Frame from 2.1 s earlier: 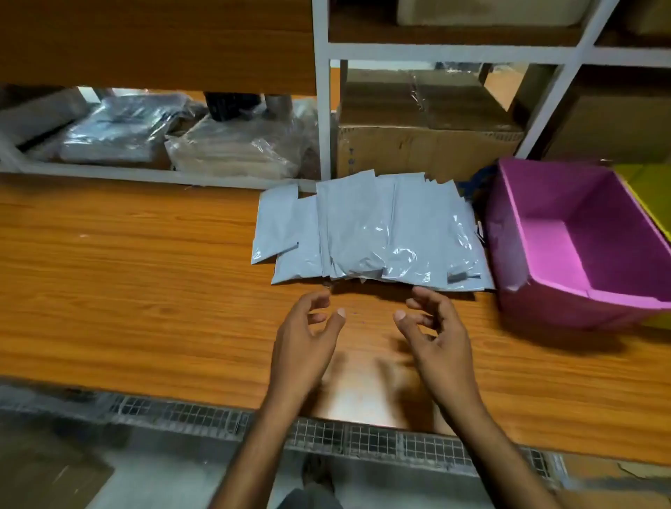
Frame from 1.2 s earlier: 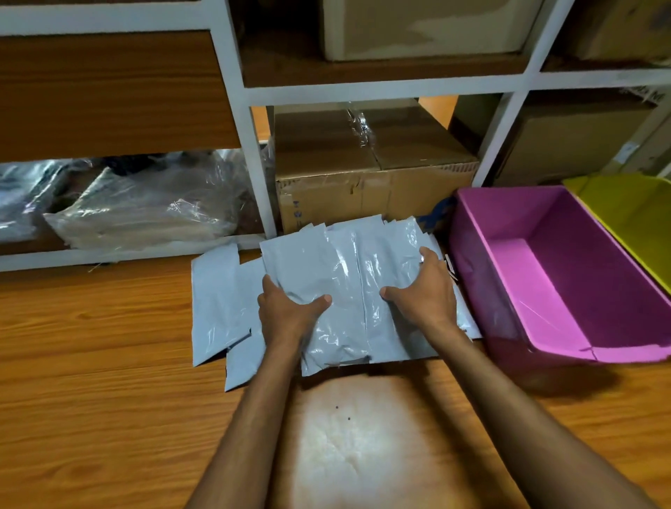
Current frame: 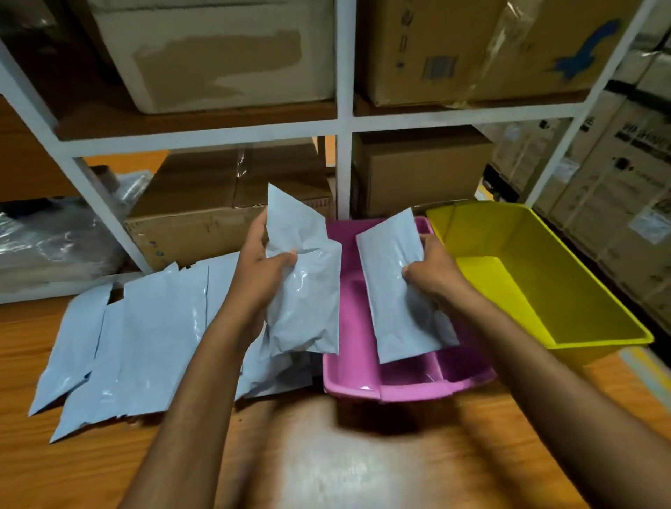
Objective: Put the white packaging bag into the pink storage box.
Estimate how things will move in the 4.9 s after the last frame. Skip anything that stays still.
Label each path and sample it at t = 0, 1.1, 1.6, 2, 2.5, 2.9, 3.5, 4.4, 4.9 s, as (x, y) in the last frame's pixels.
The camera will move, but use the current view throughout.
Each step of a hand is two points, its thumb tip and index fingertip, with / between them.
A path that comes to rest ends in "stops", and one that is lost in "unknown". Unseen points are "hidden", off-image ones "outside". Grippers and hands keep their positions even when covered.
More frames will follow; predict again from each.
white packaging bag: (304, 275) (372, 276) (380, 325) (400, 329) (384, 334) (384, 334) (384, 334) (384, 334) hidden
white packaging bag: (402, 289) (353, 345) (353, 345) (353, 345) (353, 345) (353, 345) (353, 345) (353, 345) hidden
white packaging bag: (163, 341) (163, 341) (163, 341) (163, 341) (163, 341) (163, 341) (171, 336) (314, 274) (365, 304)
white packaging bag: (221, 289) (221, 289) (221, 289) (221, 289) (221, 289) (221, 289) (217, 305) (403, 283) (411, 296)
left hand: (298, 246)/(276, 209) (341, 243)/(312, 211) (303, 260)/(283, 239) (297, 281)/(285, 260) (226, 308)/(222, 292) (148, 331)/(136, 321) (169, 324)/(151, 315) (313, 261)/(293, 227) (359, 295)/(343, 235)
right hand: (401, 272)/(400, 252) (379, 261)/(377, 253) (389, 299)/(393, 264) (400, 320)/(390, 302) (328, 274)/(320, 265) (219, 315)/(232, 294) (222, 316)/(226, 308) (414, 284)/(427, 246) (425, 286)/(429, 248)

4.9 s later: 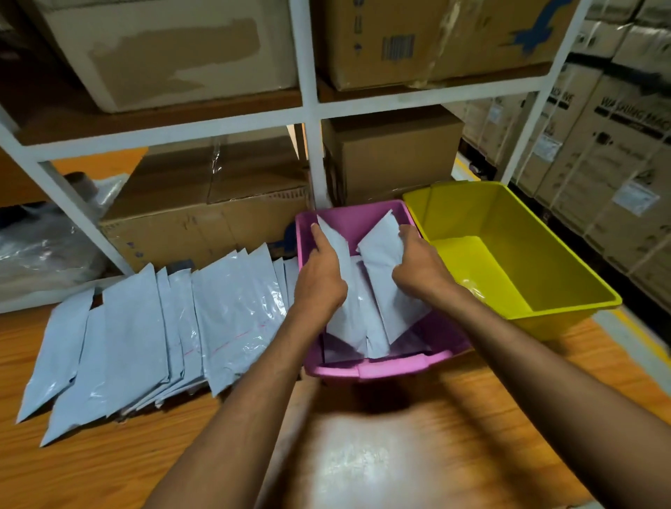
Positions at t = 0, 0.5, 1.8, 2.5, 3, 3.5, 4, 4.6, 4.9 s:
white packaging bag: (342, 289) (343, 310) (334, 328) stops
white packaging bag: (390, 278) (380, 296) (372, 303) stops
white packaging bag: (134, 341) (134, 341) (134, 341) (137, 334) (147, 332) (131, 334) (120, 285) (298, 222) (330, 204)
white packaging bag: (231, 320) (231, 320) (231, 320) (226, 318) (237, 324) (231, 308) (238, 266) (403, 245) (416, 248)
left hand: (337, 281)/(317, 223) (329, 315)/(322, 307) (216, 318)/(209, 301) (146, 340)/(100, 325) (154, 326)/(114, 327) (138, 321)/(110, 314) (120, 280)/(84, 255) (309, 234)/(259, 190) (344, 199)/(297, 165)
right hand: (400, 267)/(404, 229) (391, 294)/(388, 285) (259, 315)/(258, 283) (212, 329)/(237, 279) (218, 318)/(251, 279) (214, 301)/(231, 269) (215, 255)/(252, 206) (393, 226)/(430, 181) (410, 229)/(435, 189)

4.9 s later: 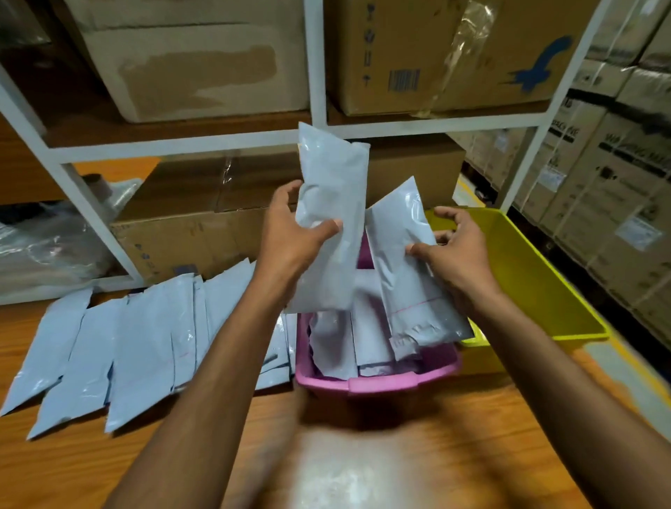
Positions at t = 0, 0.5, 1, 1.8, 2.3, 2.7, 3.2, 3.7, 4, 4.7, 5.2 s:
white packaging bag: (330, 220) (328, 270) (346, 301) (340, 317) (332, 312) stops
white packaging bag: (412, 268) (389, 292) (388, 306) (387, 316) (381, 310) stops
white packaging bag: (142, 357) (142, 357) (142, 357) (142, 357) (142, 357) (142, 357) (152, 353) (143, 337) (115, 319) (270, 293) (317, 288)
white packaging bag: (181, 327) (181, 327) (181, 327) (181, 327) (181, 327) (181, 327) (171, 326) (158, 310) (143, 288) (354, 268) (425, 271)
left hand: (344, 217)/(302, 182) (339, 261)/(308, 240) (346, 296)/(318, 244) (334, 280)/(330, 260) (229, 316)/(228, 302) (122, 357)/(121, 346) (145, 336)/(115, 334) (127, 321)/(123, 319) (99, 298)/(91, 292) (257, 262)/(235, 249) (320, 264)/(293, 251)
right hand: (407, 248)/(432, 213) (391, 274)/(398, 256) (391, 283)/(395, 259) (377, 291)/(372, 269) (291, 307)/(286, 292) (185, 337)/(180, 324) (171, 316)/(187, 310) (174, 304)/(186, 293) (181, 274)/(200, 257) (372, 252)/(378, 234) (430, 258)/(442, 235)

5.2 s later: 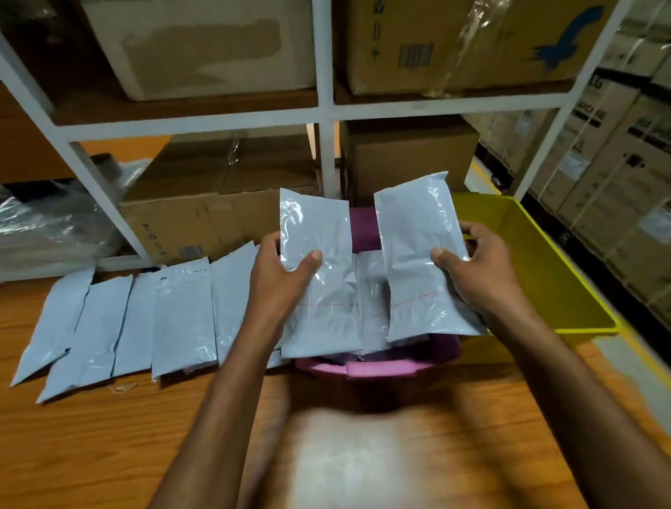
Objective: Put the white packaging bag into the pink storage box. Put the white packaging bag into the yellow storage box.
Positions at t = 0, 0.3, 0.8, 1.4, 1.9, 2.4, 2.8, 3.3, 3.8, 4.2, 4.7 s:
white packaging bag: (318, 273) (336, 268) (425, 235) (464, 286) (448, 298) (468, 297) (474, 283) (493, 245) (469, 290) (465, 290) (494, 301)
white packaging bag: (425, 259) (439, 250) (508, 252) (520, 276) (518, 279) (545, 301) stops
left hand: (320, 249)/(294, 234) (332, 240)/(315, 229) (422, 208)/(406, 198) (458, 274)/(444, 220) (454, 306)/(447, 267) (449, 252)/(461, 245) (458, 238)/(461, 236) (461, 234)/(463, 234) (444, 236)/(446, 232) (438, 240)/(440, 235) (377, 265)/(379, 252)
right hand: (434, 246)/(448, 222) (452, 241)/(464, 219) (508, 241)/(511, 230) (512, 272)/(510, 249) (510, 287)/(495, 278) (492, 298)/(471, 274) (474, 294)/(469, 295) (515, 251)/(519, 242) (478, 274)/(481, 272) (478, 277)/(478, 263) (442, 267)/(444, 247)

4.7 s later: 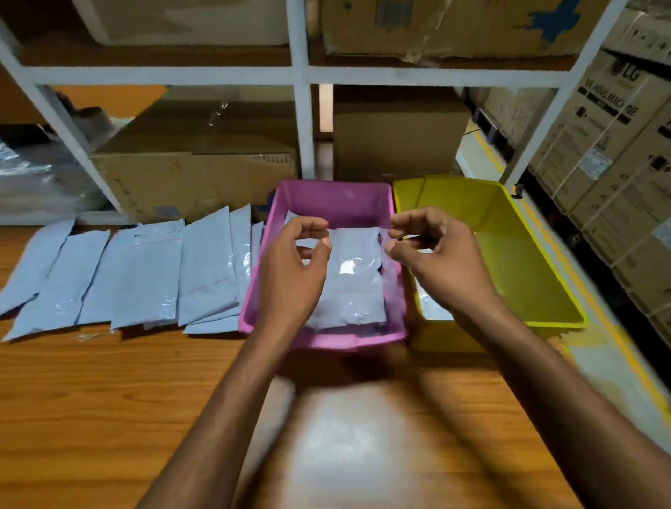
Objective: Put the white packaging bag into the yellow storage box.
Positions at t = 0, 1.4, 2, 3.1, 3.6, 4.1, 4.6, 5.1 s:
white packaging bag: (148, 275) (139, 276) (108, 243) (366, 227) (269, 214) (269, 224) (347, 217) (453, 254)
white packaging bag: (207, 268) (200, 259) (172, 233) (483, 229) (367, 237) (343, 279) (347, 299) (347, 299)
left hand: (323, 238)/(326, 225) (132, 272)/(123, 270) (81, 235)/(72, 223) (353, 211)/(340, 191) (256, 196)/(247, 181) (257, 208)/(247, 192) (324, 202)/(313, 193) (397, 207)/(388, 194)
right hand: (389, 246)/(392, 225) (200, 278)/(224, 244) (179, 228)/(196, 211) (495, 218)/(501, 200) (379, 225)/(389, 193) (359, 266)/(357, 226) (361, 210)/(365, 203) (471, 252)/(466, 243)

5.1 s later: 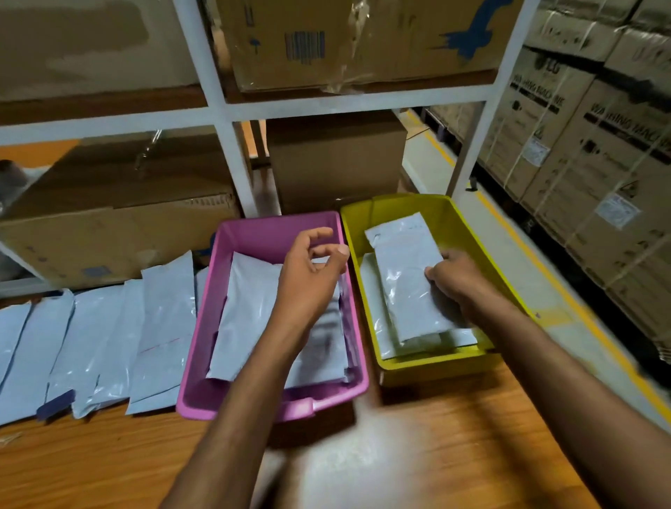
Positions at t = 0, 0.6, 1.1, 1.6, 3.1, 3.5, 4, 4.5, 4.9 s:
white packaging bag: (412, 278) (390, 305) stops
white packaging bag: (121, 341) (121, 341) (121, 341) (121, 341) (48, 316) (224, 290) (316, 269) (355, 257) (363, 257)
white packaging bag: (165, 325) (165, 325) (165, 325) (165, 325) (172, 313) (349, 288) (420, 263) (427, 269) (429, 281)
left hand: (343, 246)/(332, 231) (342, 267)/(335, 252) (175, 326)/(168, 310) (31, 395)/(31, 382) (25, 299)/(4, 277) (199, 266)/(177, 250) (292, 248)/(273, 232) (335, 242)/(319, 223) (343, 242)/(328, 224)
right hand: (429, 274)/(423, 265) (400, 280)/(400, 257) (244, 339)/(233, 328) (95, 375)/(105, 343) (153, 283)/(194, 256) (347, 253)/(372, 235) (423, 231)/(435, 217) (442, 250)/(438, 232) (434, 256)/(436, 243)

